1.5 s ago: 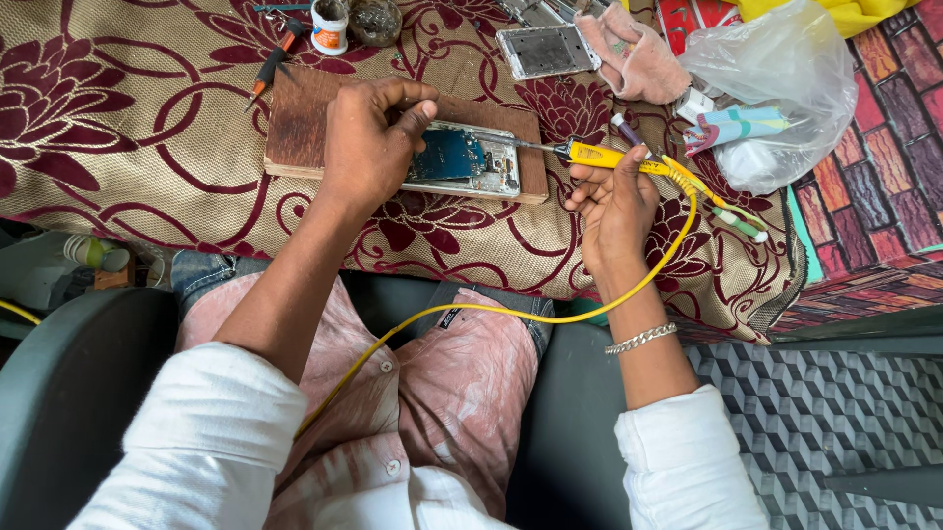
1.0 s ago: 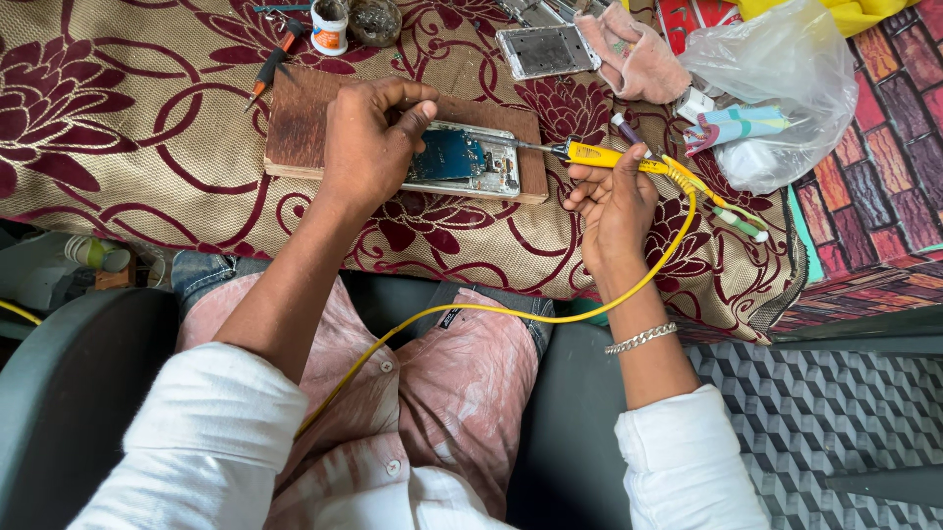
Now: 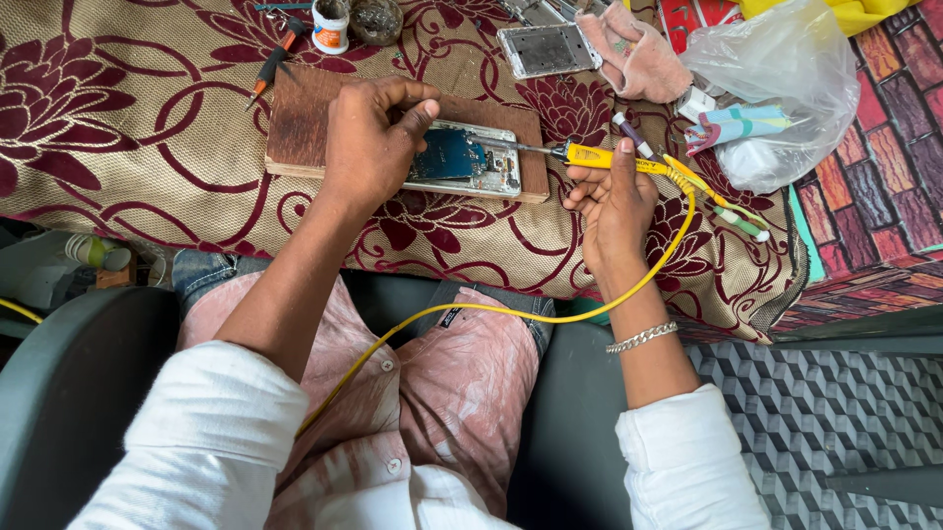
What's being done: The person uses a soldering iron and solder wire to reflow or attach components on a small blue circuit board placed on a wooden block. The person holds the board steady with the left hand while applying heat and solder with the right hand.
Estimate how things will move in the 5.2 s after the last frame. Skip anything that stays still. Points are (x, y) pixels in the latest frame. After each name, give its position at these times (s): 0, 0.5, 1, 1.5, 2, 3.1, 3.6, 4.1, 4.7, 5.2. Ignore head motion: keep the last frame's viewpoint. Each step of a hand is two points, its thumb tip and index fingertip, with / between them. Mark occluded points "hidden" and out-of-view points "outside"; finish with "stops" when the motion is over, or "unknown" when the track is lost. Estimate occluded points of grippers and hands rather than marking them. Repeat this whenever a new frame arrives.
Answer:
right hand: (629, 144)/(588, 162) (631, 143)/(590, 163) (645, 142)/(598, 164) (642, 142)/(592, 162) (649, 146)/(592, 163) (656, 147)/(602, 168) stops

